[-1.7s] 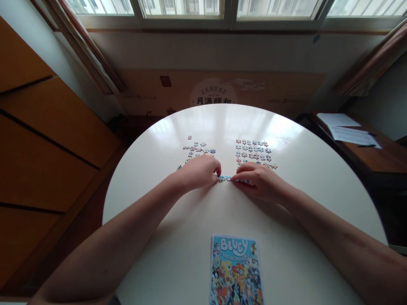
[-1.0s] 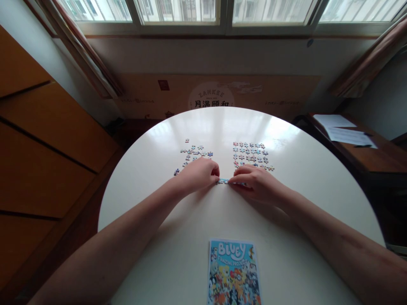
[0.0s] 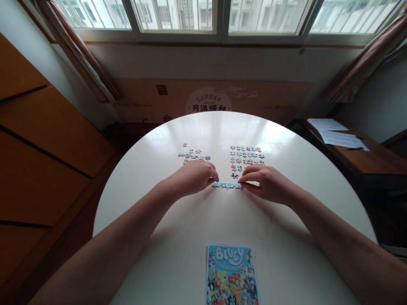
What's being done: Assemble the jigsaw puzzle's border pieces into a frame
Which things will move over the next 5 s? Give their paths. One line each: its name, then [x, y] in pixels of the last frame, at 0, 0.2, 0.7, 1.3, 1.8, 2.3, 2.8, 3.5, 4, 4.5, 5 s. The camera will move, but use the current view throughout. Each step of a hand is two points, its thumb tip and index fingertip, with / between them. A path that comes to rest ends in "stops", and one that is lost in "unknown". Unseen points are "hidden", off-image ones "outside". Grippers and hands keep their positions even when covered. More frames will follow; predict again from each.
left hand: [210, 179]/[218, 186] [211, 179]/[218, 187] [212, 185]/[218, 190] [213, 182]/[217, 187] [212, 181]/[216, 188] [213, 180]/[215, 187] [214, 179]/[216, 186] [173, 141]/[175, 151] [150, 143]/[156, 147] [155, 144]/[160, 149] [170, 146]/[178, 146]
right hand: [243, 185]/[239, 187] [246, 186]/[242, 189] [244, 187]/[240, 191] [244, 184]/[240, 187] [244, 183]/[241, 186] [246, 182]/[241, 185] [248, 182]/[243, 186] [252, 164]/[249, 171] [246, 169]/[260, 181] [247, 169]/[260, 182] [254, 165]/[257, 178]

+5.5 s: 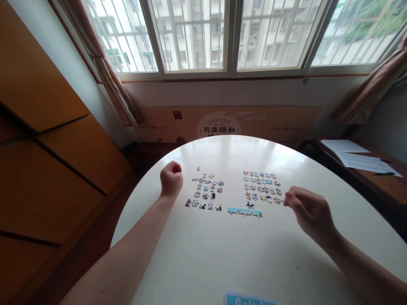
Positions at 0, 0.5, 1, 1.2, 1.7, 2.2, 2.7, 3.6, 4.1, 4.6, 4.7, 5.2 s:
left hand: [179, 176]/[180, 174] [181, 176]/[182, 174] [181, 179]/[186, 178] [179, 180]/[184, 180] [191, 176]/[201, 174] [197, 174]/[202, 170] [190, 163]/[195, 172] unknown
right hand: [287, 195]/[289, 210] [286, 195]/[289, 210] [287, 195]/[289, 210] [287, 195]/[289, 211] [287, 195]/[289, 211] [285, 194]/[287, 209] [289, 192]/[284, 206] [297, 189]/[292, 211] [298, 191]/[291, 211] [295, 193]/[291, 215] stops

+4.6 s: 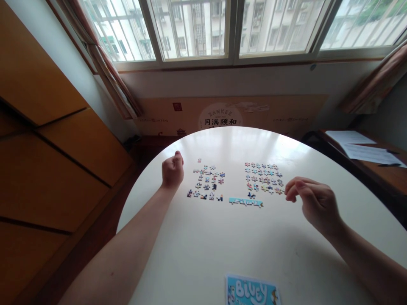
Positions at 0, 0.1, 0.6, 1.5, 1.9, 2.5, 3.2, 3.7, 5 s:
small blue-purple puzzle piece: [222, 175] [222, 175] [222, 175] [222, 175] [223, 173] [227, 168] [245, 176] [226, 168] [224, 174]
left hand: [178, 153]/[180, 169] [178, 153]/[180, 169] [179, 155]/[182, 170] [218, 168]/[220, 167] [222, 174]/[222, 173] [227, 167]/[226, 168] [243, 174]/[240, 175] [226, 165]/[225, 167] [199, 166]/[200, 168]

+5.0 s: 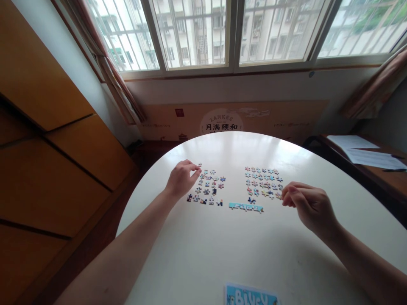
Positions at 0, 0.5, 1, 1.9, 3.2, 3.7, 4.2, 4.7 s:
left hand: [199, 170]/[200, 172] [212, 190]/[213, 189] [214, 190]/[215, 189] [212, 191]/[214, 190] [193, 161]/[198, 167] [180, 164]/[185, 159] [181, 166]/[185, 162] [179, 167]/[182, 162]
right hand: [290, 189]/[287, 209] [293, 187]/[289, 208] [296, 185]/[290, 207] [291, 187]/[288, 208] [297, 183]/[292, 204] [296, 183]/[291, 203] [293, 185]/[290, 207] [291, 189]/[290, 211]

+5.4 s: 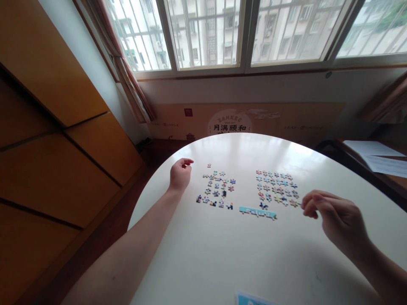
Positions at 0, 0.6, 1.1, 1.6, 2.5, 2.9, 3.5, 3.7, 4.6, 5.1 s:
left hand: [189, 168]/[193, 163] [191, 168]/[196, 164] [202, 186]/[206, 188] [206, 190]/[208, 191] [208, 190]/[208, 188] stops
right hand: [313, 198]/[310, 221] [314, 199]/[311, 222] [313, 198]/[311, 222] [317, 192]/[312, 216] [319, 190]/[313, 213] [318, 189]/[313, 212] [319, 188]/[312, 211] [318, 188]/[310, 209] [318, 189]/[312, 211] [317, 189]/[312, 213]

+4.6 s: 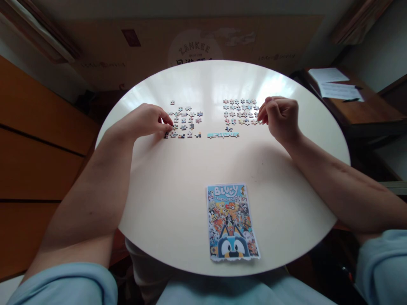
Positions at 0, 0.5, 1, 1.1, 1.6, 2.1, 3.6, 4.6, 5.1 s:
left hand: [172, 130]/[172, 128] [171, 129]/[171, 128] [167, 130]/[170, 130] [167, 130]/[170, 130] [171, 130]/[171, 129] [171, 130]/[171, 129] [170, 129]/[171, 129] [162, 122]/[166, 127] [163, 129]/[167, 131]
right hand: [265, 97]/[260, 122] [264, 97]/[259, 123] [262, 102]/[256, 126] [262, 103]/[256, 126] [265, 98]/[259, 123] [265, 98]/[258, 124] [263, 100]/[258, 125] [259, 106]/[255, 128] [259, 105]/[255, 127]

